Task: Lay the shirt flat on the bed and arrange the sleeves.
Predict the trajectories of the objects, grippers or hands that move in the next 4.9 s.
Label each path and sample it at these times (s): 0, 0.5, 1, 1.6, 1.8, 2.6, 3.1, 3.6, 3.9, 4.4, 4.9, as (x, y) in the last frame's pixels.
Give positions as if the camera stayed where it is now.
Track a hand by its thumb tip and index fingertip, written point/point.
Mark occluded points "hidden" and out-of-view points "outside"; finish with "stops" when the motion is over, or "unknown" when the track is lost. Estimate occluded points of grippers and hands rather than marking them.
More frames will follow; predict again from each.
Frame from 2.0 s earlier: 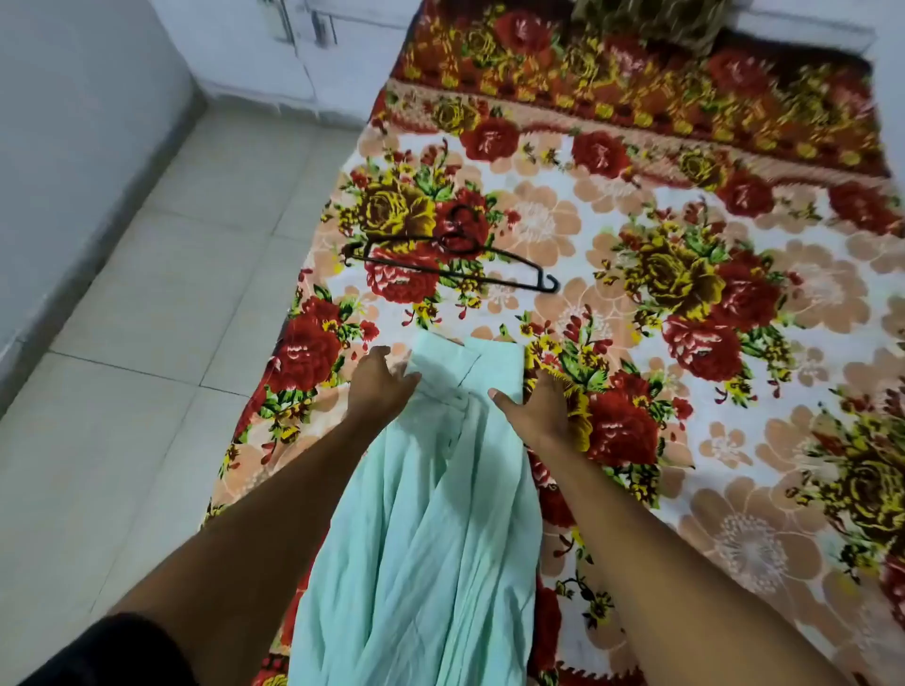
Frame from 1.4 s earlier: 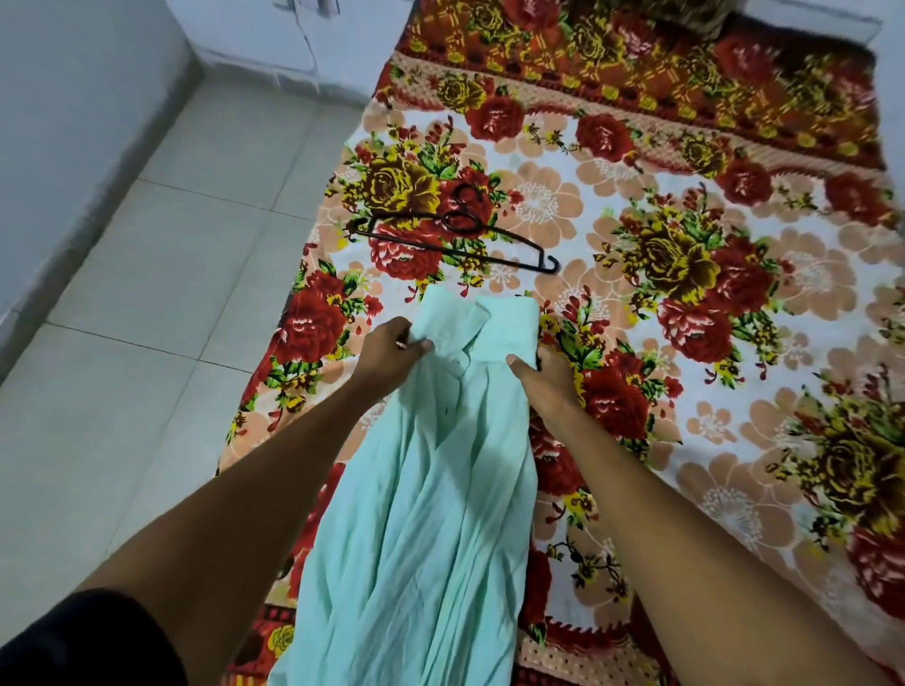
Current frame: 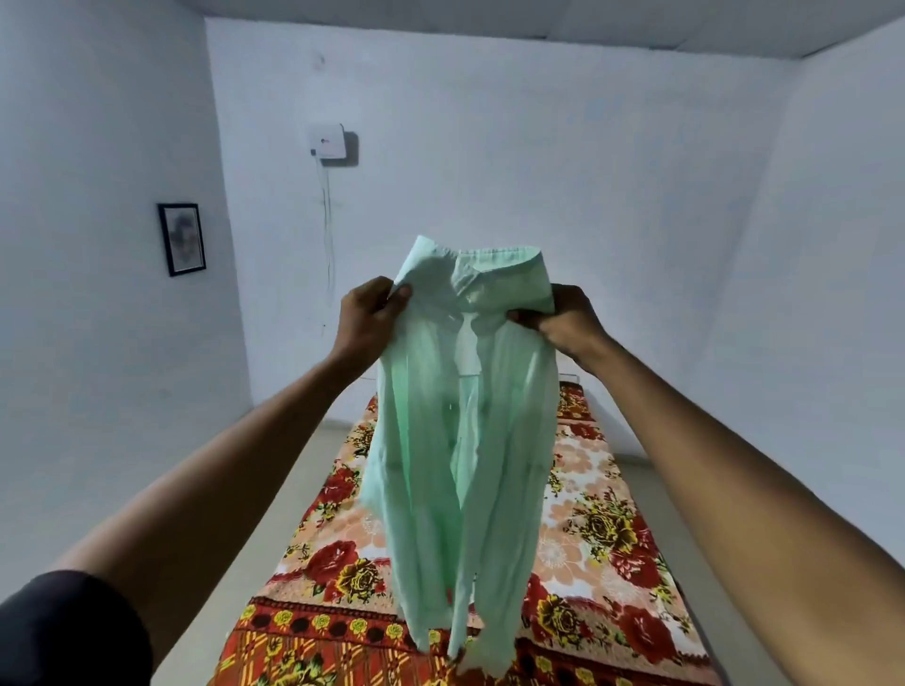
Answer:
mint green button-up shirt: (461, 446) (447, 537) (392, 646) outside outside (439, 550) (445, 566) (444, 564) (440, 559) (435, 562) (434, 576)
left hand: (407, 290)/(381, 317) (376, 317)/(349, 346) (361, 381)/(337, 418) (361, 449)/(347, 477) (379, 449)/(365, 477) (427, 432)/(420, 443) (430, 461)/(422, 467) (429, 476)/(423, 477) (427, 473)/(423, 475) (400, 485)/(400, 496) (374, 514)/(368, 523)
right hand: (507, 317)/(516, 304) (492, 344)/(502, 339) (488, 428)/(497, 412) (490, 497)/(500, 472) (480, 492)/(490, 473) (467, 452)/(475, 452) (463, 476)/(470, 477) (464, 488)/(481, 480) (439, 496)/(433, 486) (440, 500)/(431, 483) (398, 536)/(391, 524)

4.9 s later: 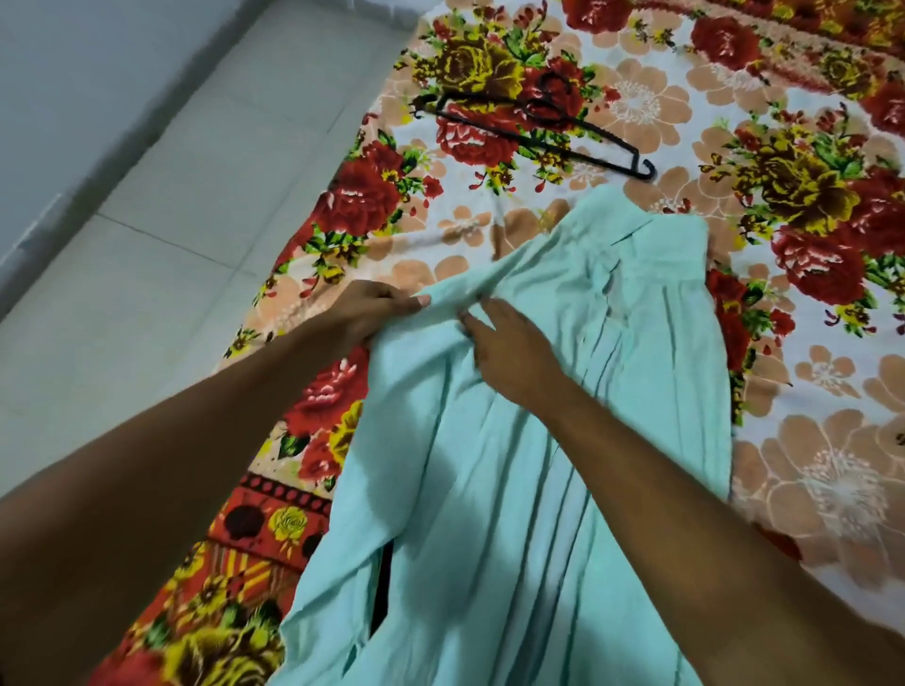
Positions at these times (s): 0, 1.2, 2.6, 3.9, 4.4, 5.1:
mint green button-up shirt: (544, 488) (542, 517) (527, 497) (570, 426) (599, 451) (616, 472)
left hand: (427, 307)/(414, 315) (322, 518)/(329, 525) (497, 454)/(496, 361) (693, 453)/(715, 395) (693, 521)/(757, 452) (728, 607)/(779, 559)
right hand: (480, 355)/(469, 320) (365, 489)/(368, 417) (572, 417)/(582, 379) (786, 444)/(769, 442) (837, 506)/(808, 504) (868, 608)/(852, 584)

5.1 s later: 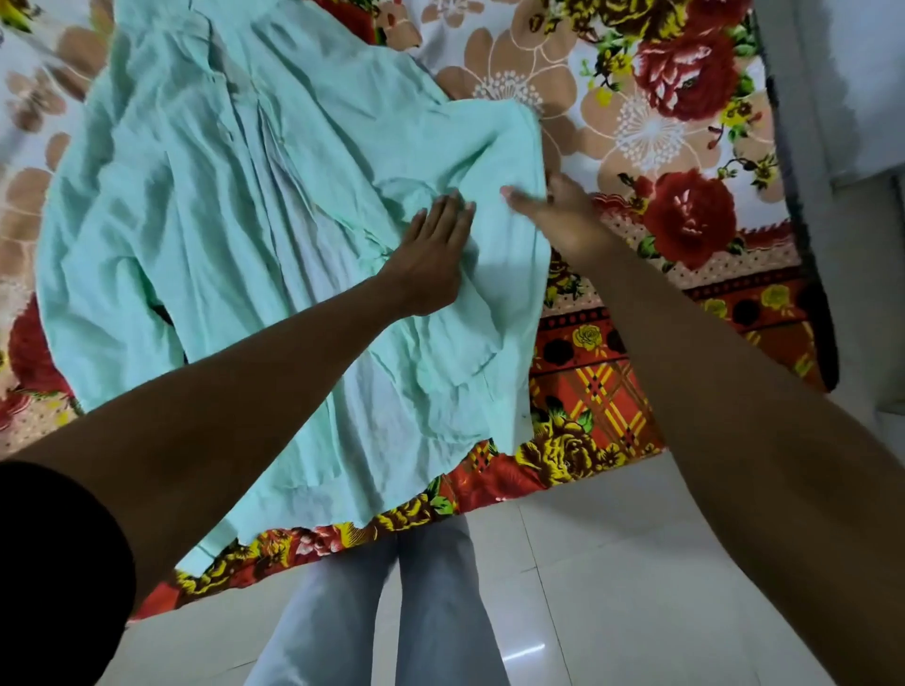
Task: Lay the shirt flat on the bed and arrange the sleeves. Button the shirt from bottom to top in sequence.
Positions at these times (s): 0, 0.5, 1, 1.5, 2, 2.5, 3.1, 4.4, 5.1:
mint green button-up shirt: (290, 233) (302, 242) (312, 251) (324, 267) (334, 283) (327, 288) (327, 290) (295, 251) (289, 240)
left hand: (447, 266)/(462, 205) (495, 315)/(497, 234) (521, 327)/(541, 279) (563, 357)/(545, 351) (563, 354)/(578, 315) (582, 387)/(552, 333) (624, 380)/(595, 357) (302, 168)/(297, 172) (303, 170)/(318, 186)
right hand: (498, 195)/(504, 185) (523, 290)/(549, 274) (575, 322)/(575, 316) (578, 358)/(610, 336) (612, 377)/(605, 378) (610, 370)/(611, 365) (624, 372)/(641, 357) (331, 142)/(309, 117) (322, 130)/(310, 129)

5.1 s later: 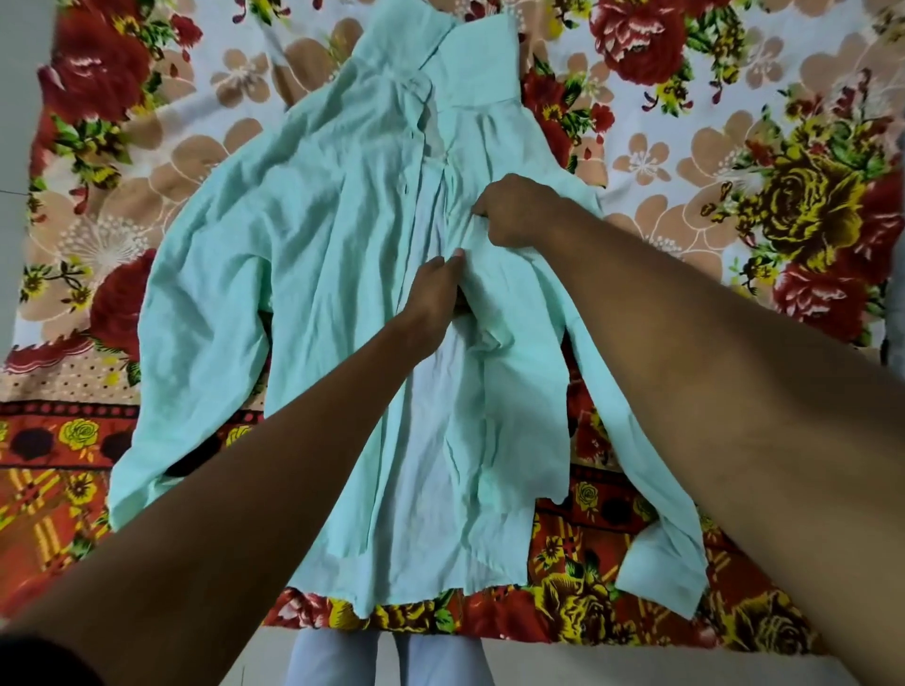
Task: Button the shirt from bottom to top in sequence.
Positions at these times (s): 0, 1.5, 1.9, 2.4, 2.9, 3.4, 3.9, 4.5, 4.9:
mint green button-up shirt: (417, 304) (423, 269) (427, 264) (420, 261) (422, 258) (423, 285) (436, 301) (444, 299) (441, 292)
left hand: (465, 255)/(472, 274) (473, 499)/(425, 460) (485, 490)/(452, 475) (461, 476)/(457, 492) (459, 566)/(432, 576) (368, 355)/(370, 309) (346, 353)/(342, 299) (347, 353)/(355, 302) (340, 383)/(356, 320)
right hand: (496, 226)/(478, 214) (446, 360)/(465, 318) (500, 428)/(492, 411) (508, 459)/(480, 418) (463, 489)/(477, 427) (375, 344)/(403, 311) (375, 309)/(390, 319) (343, 352)/(366, 350) (344, 429)/(362, 426)

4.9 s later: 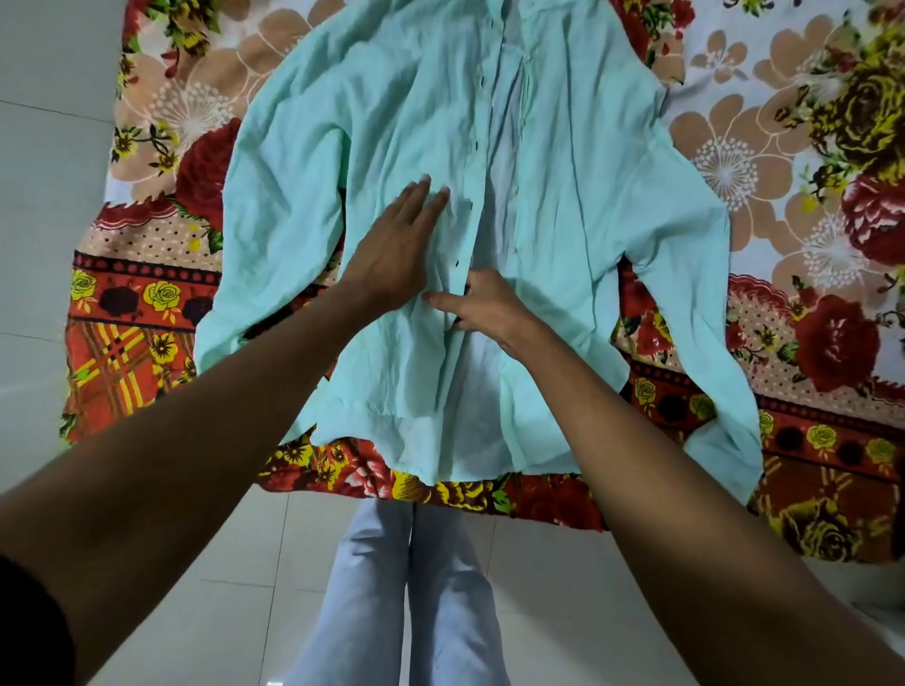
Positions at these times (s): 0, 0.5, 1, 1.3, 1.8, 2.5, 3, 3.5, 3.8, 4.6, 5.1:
mint green button-up shirt: (484, 226) (479, 207) (474, 195) (474, 205) (493, 254) (493, 254) (493, 254) (493, 254) (483, 254) (471, 250) (465, 250)
black plastic clothes hanger: hidden hidden hidden hidden outside outside outside outside outside (575, 2) outside
left hand: (416, 257)/(435, 193) (432, 307)/(433, 248) (427, 379)/(430, 318) (428, 342)/(429, 289) (433, 65)/(425, 35) outside outside outside outside outside outside
right hand: (423, 294)/(436, 299) (414, 376)/(428, 373) (441, 418)/(443, 420) (480, 332)/(486, 307) (450, 59)/(457, 21) outside outside outside outside (592, 56)/outside (532, 28)/outside

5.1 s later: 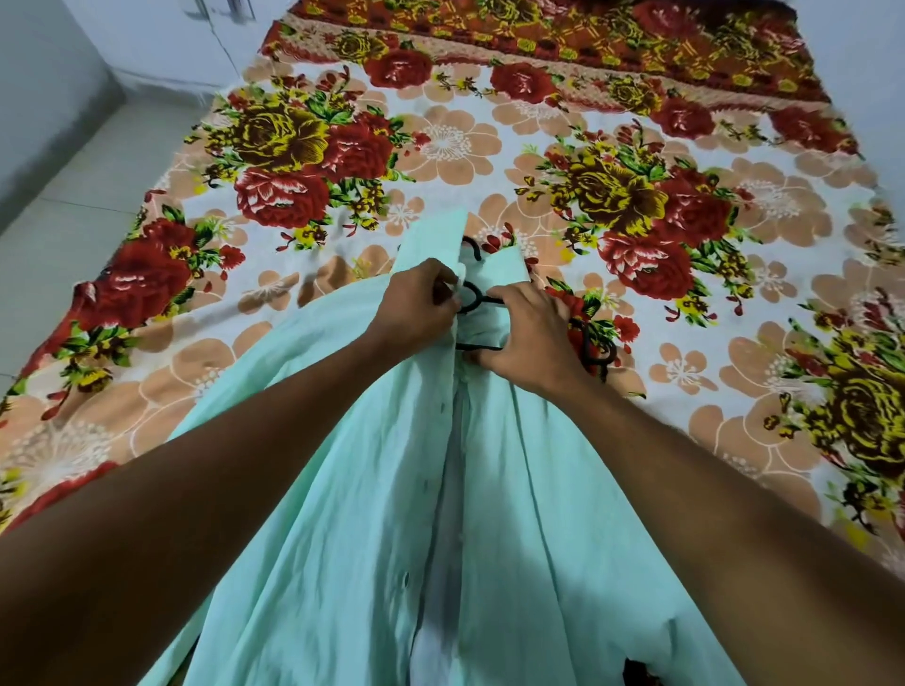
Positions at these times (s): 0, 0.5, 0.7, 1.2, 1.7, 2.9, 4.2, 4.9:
mint green button-up shirt: (431, 530) (429, 535) (429, 534) (431, 531) (440, 522) (436, 524) (433, 460) (435, 459)
black plastic clothes hanger: (470, 314) (474, 319) (474, 319) (448, 274) (444, 278) (453, 311) hidden hidden
left hand: (450, 298)/(448, 287) (471, 349)/(492, 297) (462, 351)/(498, 290) (444, 315)/(478, 242) (438, 317)/(471, 238) (448, 345)/(447, 312) outside outside
right hand: (470, 352)/(488, 293) (483, 353)/(499, 303) (471, 344)/(510, 324) (457, 333)/(490, 324) (568, 310)/(556, 317) (483, 289)/(475, 277) outside outside

